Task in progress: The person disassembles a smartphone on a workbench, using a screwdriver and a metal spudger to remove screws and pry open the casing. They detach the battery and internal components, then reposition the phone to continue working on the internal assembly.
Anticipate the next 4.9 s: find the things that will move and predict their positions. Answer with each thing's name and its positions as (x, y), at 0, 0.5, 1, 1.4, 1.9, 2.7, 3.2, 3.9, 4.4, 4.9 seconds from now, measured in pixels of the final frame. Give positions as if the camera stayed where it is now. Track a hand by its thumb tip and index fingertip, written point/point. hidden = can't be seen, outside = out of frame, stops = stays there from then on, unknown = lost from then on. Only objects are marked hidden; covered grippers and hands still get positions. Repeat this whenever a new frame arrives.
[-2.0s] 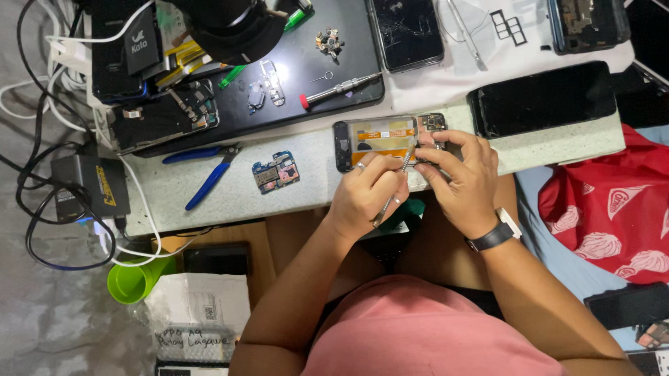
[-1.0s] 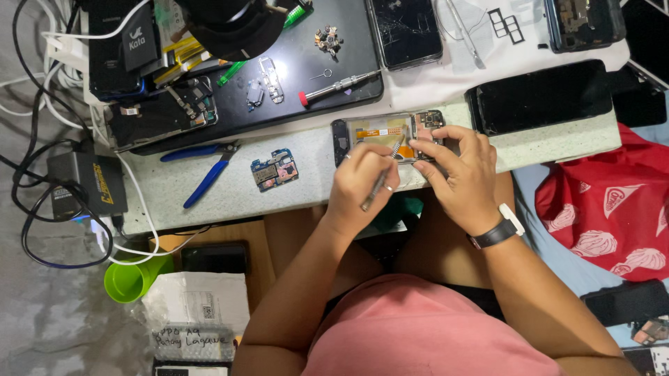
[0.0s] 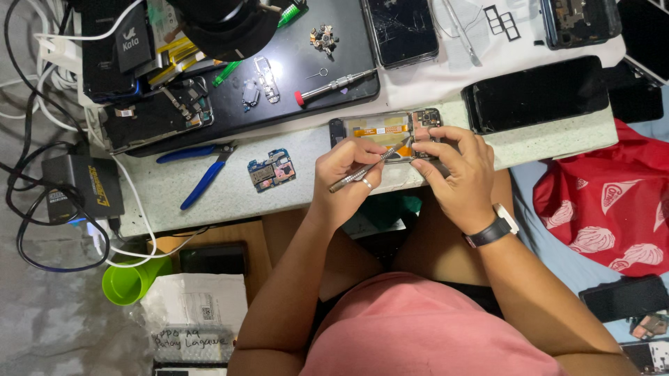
opened smartphone with orange flex cables: (386, 138) (386, 138) (387, 138) (388, 140) (388, 139) (389, 136) (386, 130) (386, 129) (418, 156) (419, 159)
metal spudger: (369, 166) (367, 158) (365, 156) (349, 137) outside (354, 7) stops
left hand: (381, 165)/(376, 161) (378, 162)/(375, 157) (375, 161)/(373, 155) (362, 137)/(359, 132) (359, 5)/(362, 7) (396, 168)/(394, 152) (392, 167)/(385, 164) (402, 146)/(417, 118) (408, 165)/(410, 137) (399, 154)/(398, 129)
right hand: (414, 163)/(418, 149) (415, 164)/(432, 130) (418, 163)/(437, 125) (417, 166)/(433, 131) (420, 165)/(436, 133) (434, 163)/(450, 121) (438, 152)/(450, 115) (440, 130)/(437, 97) (460, 118)/(463, 94) (450, 111)/(447, 102)

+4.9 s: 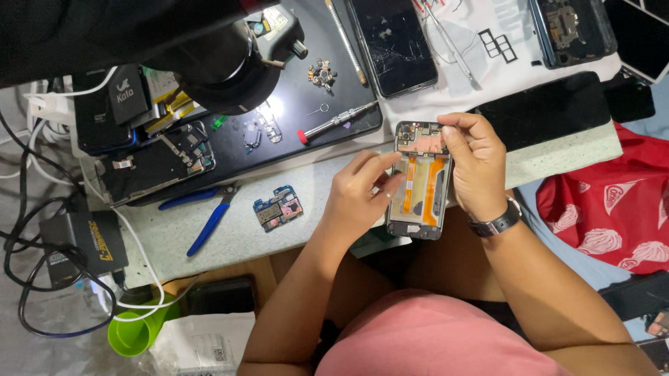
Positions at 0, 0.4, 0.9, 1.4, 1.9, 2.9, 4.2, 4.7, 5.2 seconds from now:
opened smartphone with orange flex cables: (420, 180) (420, 180) (420, 178) (421, 184) (420, 181) (418, 180) (416, 179) (410, 180) (395, 182)
left hand: (401, 177)/(399, 154) (401, 177)/(397, 158) (400, 174)/(397, 155) (402, 182)/(405, 149) (401, 182)/(403, 152) (401, 181)/(402, 155) (399, 183)/(412, 168) (388, 180)/(394, 164) (357, 132)/(367, 113)
right hand: (447, 130)/(443, 121) (445, 131)/(440, 120) (436, 152)/(433, 111) (436, 163)/(434, 112) (435, 164)/(432, 111) (436, 169)/(434, 112) (436, 166)/(433, 112) (441, 152)/(443, 128) (426, 159)/(435, 139)

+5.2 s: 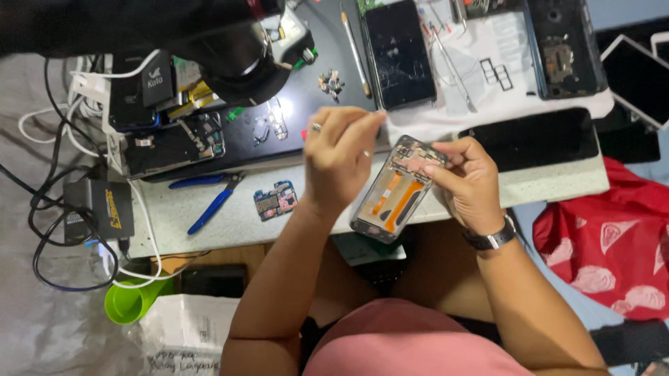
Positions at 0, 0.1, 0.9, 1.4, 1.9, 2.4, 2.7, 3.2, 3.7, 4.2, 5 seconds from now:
opened smartphone with orange flex cables: (398, 189) (399, 185) (391, 180) (390, 176) (392, 175) (400, 171) (396, 172) (398, 176) (398, 166) (399, 159) (410, 185)
metal spudger: (355, 52) (355, 52) (355, 52) (355, 52) (355, 52) (355, 52) (355, 52) (355, 52) (375, 51) (424, 64) (387, 195)
silver precision screwdriver with red cap: (341, 124) (342, 125) (363, 138) (357, 148) (341, 156) (336, 160) (302, 121) (305, 115) (307, 109) (310, 103) (310, 103)
left hand: (365, 135)/(375, 118) (361, 126)/(367, 112) (362, 146)/(370, 141) (356, 160)/(361, 146) (335, 169)/(348, 153) (337, 167)/(347, 154) (309, 127)/(310, 119) (330, 86)/(335, 81) (375, 47)/(372, 50) (404, 68)/(413, 58) (389, 199)/(393, 186)
right hand: (430, 170)/(440, 152) (433, 167)/(445, 150) (430, 169)/(423, 148) (425, 175)/(421, 142) (432, 164)/(424, 140) (439, 166)/(438, 140) (438, 167)/(436, 145) (435, 167)/(433, 145) (442, 160)/(440, 134) (443, 159)/(439, 128) (435, 151)/(436, 126)

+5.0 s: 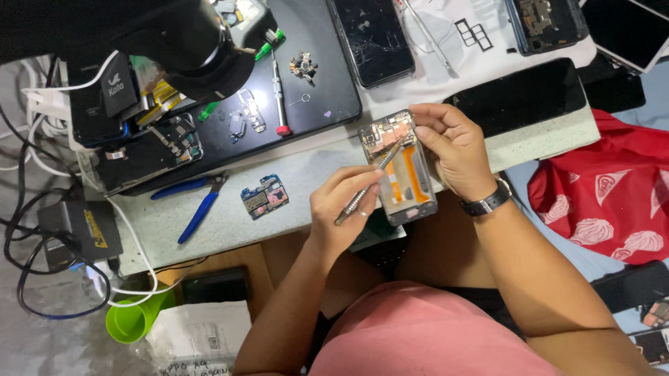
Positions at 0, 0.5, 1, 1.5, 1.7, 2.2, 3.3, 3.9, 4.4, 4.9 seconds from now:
right hand: (419, 130)/(418, 103) (417, 137)/(405, 111) (416, 138)/(405, 112) (416, 141)/(405, 114) (416, 141)/(405, 114) (416, 141)/(403, 114) (416, 143)/(403, 117) (419, 142)/(407, 116) (412, 144)/(401, 117) (412, 138)/(406, 124)

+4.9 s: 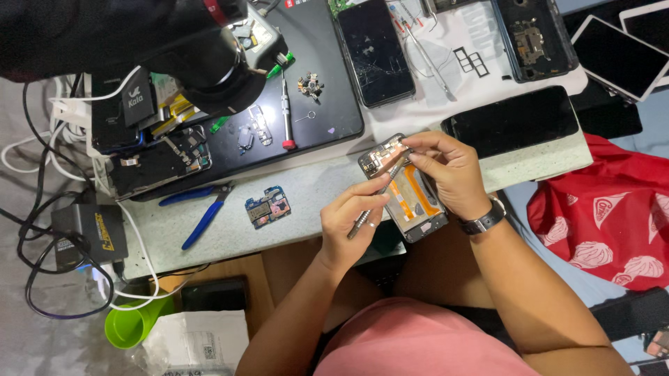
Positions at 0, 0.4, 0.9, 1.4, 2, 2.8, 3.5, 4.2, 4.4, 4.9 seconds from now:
metal spudger: (375, 196) (380, 181) (378, 180) (377, 191) (381, 208) (387, 204) (387, 208) stops
left hand: (381, 203)/(384, 196) (385, 205)/(396, 191) (385, 205)/(393, 190) (372, 206)/(394, 189) (379, 211)/(387, 195) (388, 216)/(392, 196) (388, 212)/(391, 195) (387, 216)/(393, 198) stops
right hand: (413, 155)/(407, 142) (427, 143)/(425, 139) (430, 141)/(426, 141) (409, 154)/(421, 145) (413, 161)/(408, 130) stops

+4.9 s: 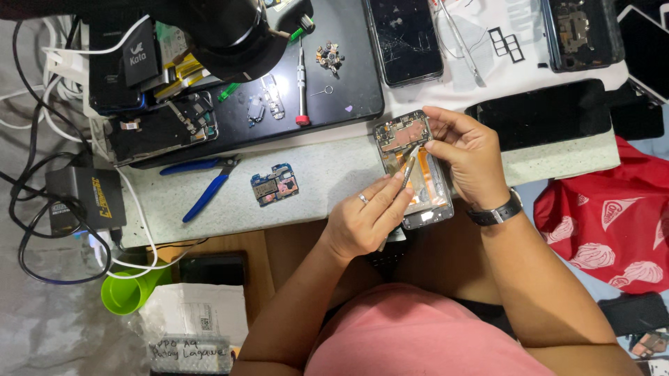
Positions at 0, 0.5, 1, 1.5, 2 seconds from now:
opened smartphone with orange flex cables: (414, 169) (413, 169) (413, 169) (420, 172) (382, 150)
metal spudger: (399, 195) (400, 196) (364, 195) (340, 163) hidden
left hand: (402, 203)/(407, 186) (403, 206)/(407, 190) (374, 198)/(380, 183) (351, 188)/(360, 163) (346, 167)/(348, 149)
right hand: (427, 145)/(427, 110) (427, 146)/(428, 109) (428, 146)/(428, 109) (436, 142)/(436, 104) (398, 120)/(394, 80)

